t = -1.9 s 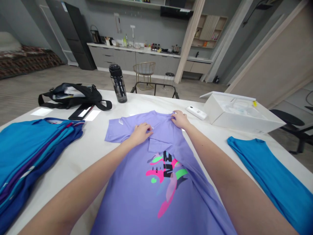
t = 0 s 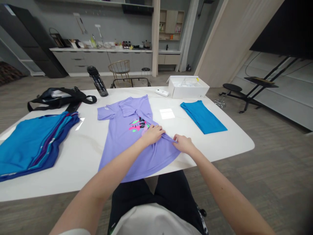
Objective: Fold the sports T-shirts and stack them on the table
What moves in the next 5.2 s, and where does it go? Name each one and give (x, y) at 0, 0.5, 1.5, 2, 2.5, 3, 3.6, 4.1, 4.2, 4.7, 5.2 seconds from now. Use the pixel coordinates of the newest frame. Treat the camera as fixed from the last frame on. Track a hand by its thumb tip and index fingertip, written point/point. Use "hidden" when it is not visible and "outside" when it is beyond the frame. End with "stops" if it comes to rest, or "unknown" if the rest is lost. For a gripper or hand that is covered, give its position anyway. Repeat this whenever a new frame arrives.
purple sports T-shirt: (137, 137) (134, 139) (129, 138) (127, 139) (128, 139) (128, 139) (129, 137) (132, 140) (132, 140) (133, 135) (134, 133)
left hand: (161, 135)/(165, 133) (164, 143)/(169, 140) (143, 172)/(145, 160) (146, 167)/(145, 164) (136, 175)/(139, 172) (134, 182)/(137, 182) (134, 156)/(137, 153) (137, 127)/(138, 129) (135, 119)/(136, 120) (130, 102)/(127, 104) (129, 98)/(128, 99)
right hand: (174, 143)/(174, 141) (170, 151)/(168, 147) (169, 172)/(164, 169) (157, 169)/(157, 163) (168, 173)/(161, 168) (159, 183)/(160, 175) (152, 151)/(150, 150) (145, 125)/(144, 125) (145, 119)/(144, 120) (144, 99)/(144, 97) (146, 96)/(147, 97)

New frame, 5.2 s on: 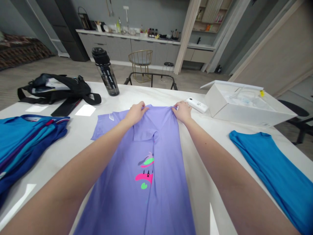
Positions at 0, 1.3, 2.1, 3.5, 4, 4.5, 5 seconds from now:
purple sports T-shirt: (144, 170) (140, 178) (142, 167) (151, 166) (154, 167) (150, 184) (154, 214)
left hand: (148, 108)/(145, 108) (124, 121)/(124, 116) (101, 110)/(98, 113) (147, 105)/(147, 107) (148, 105)/(148, 102) (155, 138)/(152, 132) (141, 172)/(132, 167)
right hand: (173, 107)/(174, 108) (155, 123)/(156, 120) (134, 107)/(134, 108) (169, 114)/(168, 113) (171, 116)/(173, 110) (160, 135)/(155, 128) (151, 160)/(146, 150)

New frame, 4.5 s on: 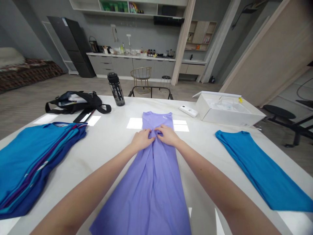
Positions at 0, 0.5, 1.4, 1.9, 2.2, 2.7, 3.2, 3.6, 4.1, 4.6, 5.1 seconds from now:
purple sports T-shirt: (152, 173) (155, 194) (157, 214) (157, 211) (157, 211) (157, 211) (156, 212) (157, 211) (159, 212) (159, 202) (160, 199)
left hand: (154, 137)/(152, 133) (144, 162)/(137, 159) outside outside outside outside outside outside outside outside/(159, 228) (158, 223)/(161, 194)
right hand: (158, 134)/(154, 130) (152, 152)/(148, 146) (143, 184)/(147, 193) outside outside outside outside outside outside outside (164, 229)/(163, 195)

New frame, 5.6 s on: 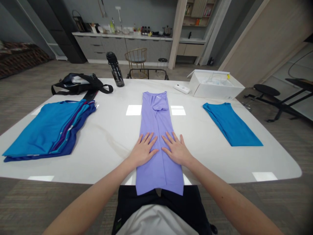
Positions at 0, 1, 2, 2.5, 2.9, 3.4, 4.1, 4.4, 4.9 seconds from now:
purple sports T-shirt: (157, 138) (158, 140) (157, 127) (158, 124) (158, 124) (157, 125) (157, 118) (158, 120) (158, 117)
left hand: (158, 151)/(158, 138) (134, 182)/(142, 183) (155, 143)/(155, 138) (150, 136)/(152, 131) (151, 137)/(154, 133) (151, 135)/(154, 134) (150, 121)/(150, 123) (149, 127)/(149, 127) (147, 119)/(146, 120)
right hand: (163, 149)/(162, 137) (184, 177)/(177, 178) (169, 149)/(171, 145) (168, 138)/(168, 138) (170, 142)/(170, 141) (166, 137)/(165, 135) (165, 124)/(163, 122) (168, 130)/(166, 127) (169, 122)/(170, 122)

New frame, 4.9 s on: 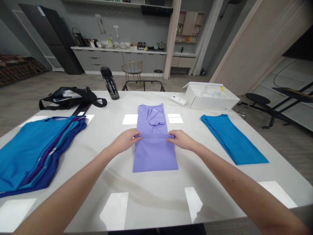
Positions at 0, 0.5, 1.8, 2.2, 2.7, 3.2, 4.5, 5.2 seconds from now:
purple sports T-shirt: (154, 138) (152, 119) (152, 122) (152, 122) (152, 122) (152, 122) (155, 133) (158, 168)
left hand: (142, 138)/(142, 139) (142, 103)/(142, 104) (151, 110)/(150, 106) (149, 110)/(147, 107) (152, 119)/(152, 116) (152, 129)/(153, 123) (140, 151)/(145, 150) (145, 168)/(148, 161)
right hand: (167, 140)/(168, 139) (161, 105)/(163, 106) (153, 109)/(154, 106) (153, 109)/(155, 107) (155, 119)/(154, 115) (153, 128)/(153, 122) (172, 150)/(166, 148) (173, 172)/(170, 163)

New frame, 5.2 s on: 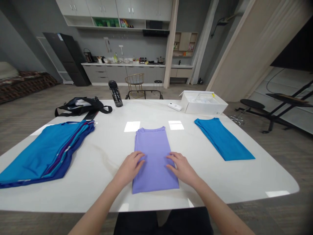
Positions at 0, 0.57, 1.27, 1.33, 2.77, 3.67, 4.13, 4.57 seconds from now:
purple sports T-shirt: (154, 159) (153, 158) (153, 158) (153, 157) (253, 148) (220, 135) (223, 134) (223, 134)
left hand: (144, 161)/(146, 156) (142, 145)/(140, 137) (143, 132)/(141, 132) (143, 132)/(141, 132) (225, 129)/(223, 130) (211, 127)/(210, 123) (226, 153)/(226, 149) (181, 149)/(183, 150)
right hand: (167, 164)/(165, 158) (164, 143)/(165, 137) (162, 134)/(162, 131) (164, 132)/(164, 130) (253, 124)/(251, 124) (218, 123)/(220, 118) (232, 148)/(233, 142) (192, 146)/(190, 146)

